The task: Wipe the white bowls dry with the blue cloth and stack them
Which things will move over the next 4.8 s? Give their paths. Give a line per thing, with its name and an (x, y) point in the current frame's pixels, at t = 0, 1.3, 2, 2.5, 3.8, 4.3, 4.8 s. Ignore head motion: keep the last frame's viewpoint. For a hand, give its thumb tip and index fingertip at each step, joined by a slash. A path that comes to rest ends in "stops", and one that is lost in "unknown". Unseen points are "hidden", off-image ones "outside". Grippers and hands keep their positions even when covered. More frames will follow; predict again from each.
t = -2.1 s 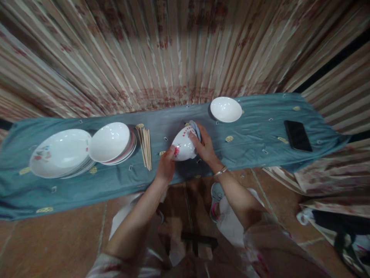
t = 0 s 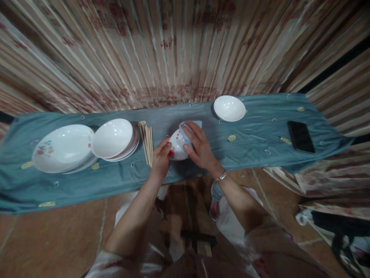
white bowl with red flowers: (180, 144) (184, 141) (186, 140) (183, 143) (179, 144) (178, 142) (184, 139)
small blue cloth: (187, 131) (195, 128) (197, 127) (192, 131) (193, 132) (194, 136) (197, 130)
right hand: (184, 146)/(180, 126) (193, 131)/(190, 121) (193, 132)/(191, 119) (186, 139)/(186, 121) (192, 139)/(189, 125) (187, 144)/(191, 127) (187, 141)/(193, 121)

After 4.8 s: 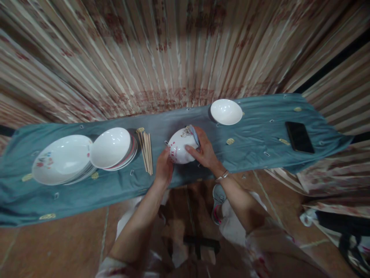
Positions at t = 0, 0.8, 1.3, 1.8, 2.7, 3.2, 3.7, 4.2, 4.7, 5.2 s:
white bowl with red flowers: (182, 146) (177, 148) (175, 147) (175, 147) (181, 148) (178, 149) (177, 147) (173, 149) stops
small blue cloth: (194, 136) (185, 133) (187, 139) (187, 139) (189, 137) (185, 139) (187, 137) (186, 140) (188, 148) (183, 150)
left hand: (170, 144)/(176, 144) (167, 144)/(169, 146) (164, 143)/(166, 146) (161, 144)/(163, 147) (169, 144)/(175, 145) (169, 147)/(169, 144) (168, 144)/(170, 146) (163, 142)/(164, 145) (159, 141)/(161, 141) (156, 140)/(161, 138)
right hand: (184, 148)/(190, 127) (176, 156)/(176, 133) (180, 150)/(183, 130) (180, 151)/(184, 129) (180, 152)/(184, 128) (177, 155)/(179, 130) (183, 148)/(184, 129) (183, 147)/(183, 134) (179, 158)/(186, 139) (171, 171)/(175, 148)

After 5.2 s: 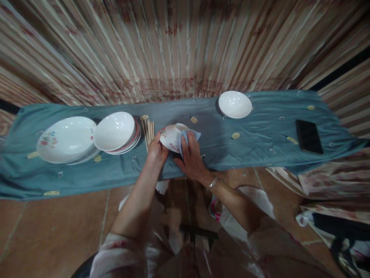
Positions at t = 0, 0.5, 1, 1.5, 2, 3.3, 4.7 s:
white bowl with red flowers: (174, 138) (177, 136) stops
small blue cloth: (187, 140) (184, 133) (192, 132) (195, 135) (193, 141) (190, 137) (193, 139)
left hand: (160, 128)/(165, 126) (171, 127)/(172, 130) (177, 129)/(178, 130) (172, 128)/(174, 130) (166, 131)/(168, 129) (171, 129)/(174, 129) (170, 128)/(172, 129)
right hand: (173, 159)/(179, 136) (177, 147)/(173, 132) (191, 132)/(187, 121) (196, 134)/(193, 124) (186, 146)/(194, 130) (183, 148)/(185, 127) (191, 145)/(187, 133)

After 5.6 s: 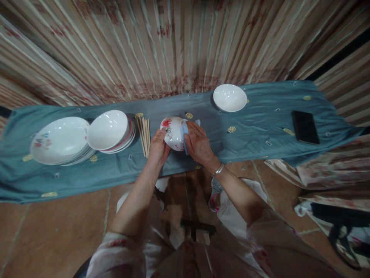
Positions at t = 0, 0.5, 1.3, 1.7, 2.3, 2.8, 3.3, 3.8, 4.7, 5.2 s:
white bowl with red flowers: (175, 134) (175, 133) (178, 133) (178, 133) (176, 133) (174, 133) (183, 131) (184, 133) (190, 132) (181, 130)
small blue cloth: (187, 133) (188, 132) (188, 135) (195, 136) (194, 137) (191, 136) (200, 133) (201, 134) (205, 135) (197, 138)
left hand: (166, 125)/(168, 125) (166, 125)/(168, 125) (173, 127)/(174, 128) (171, 126)/(172, 127) (167, 125)/(170, 126) (165, 124)/(167, 126) (179, 127)/(181, 129) (186, 130)/(187, 135) (184, 129)/(185, 136) (169, 124)/(172, 128)
right hand: (185, 136)/(182, 123) (186, 138)/(181, 128) (189, 128)/(183, 119) (195, 124)/(189, 129) (195, 127)/(194, 136) (194, 130)/(195, 139) (202, 123)/(198, 127) (187, 129)/(179, 116) (199, 110)/(194, 118) (195, 119)/(196, 127)

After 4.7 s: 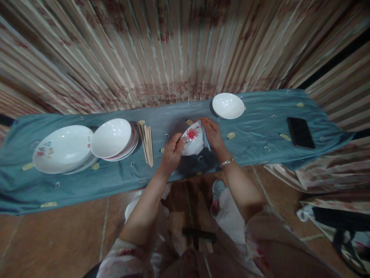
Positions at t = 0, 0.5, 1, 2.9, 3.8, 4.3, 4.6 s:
white bowl with red flowers: (192, 139) (182, 137) (178, 135) (197, 135) (208, 138) (212, 138) (229, 110)
small blue cloth: (206, 141) (198, 145) (196, 143) (203, 135) (222, 144) (232, 150) (245, 127)
left hand: (187, 137)/(187, 143) (172, 131)/(175, 136) (165, 130)/(169, 129) (199, 139)/(202, 145) (196, 144)/(187, 132) (197, 141)/(194, 137) (208, 117)/(204, 114)
right hand: (201, 118)/(196, 125) (196, 126)/(197, 133) (196, 127)/(195, 133) (197, 133)/(200, 116) (221, 135)/(218, 127) (227, 137)/(231, 142) (242, 119)/(245, 126)

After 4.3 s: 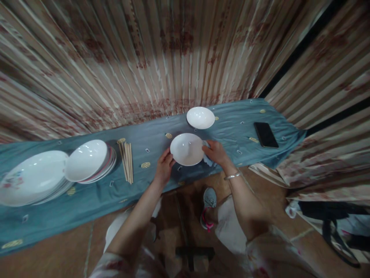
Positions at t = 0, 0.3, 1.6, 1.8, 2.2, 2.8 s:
white bowl with red flowers: (187, 149) (197, 123) (201, 115) stops
small blue cloth: (208, 158) (215, 136) (213, 130) (218, 121) (175, 147) (137, 170)
left hand: (174, 153)/(172, 149) (180, 131)/(179, 128) (192, 117)/(187, 111) (190, 119)/(183, 112) (161, 148)/(151, 138) (80, 168)/(48, 163)
right hand: (203, 146)/(206, 150) (211, 129)/(215, 135) (212, 122)/(212, 127) (213, 119)/(213, 122) (170, 140)/(172, 143) (128, 163)/(133, 167)

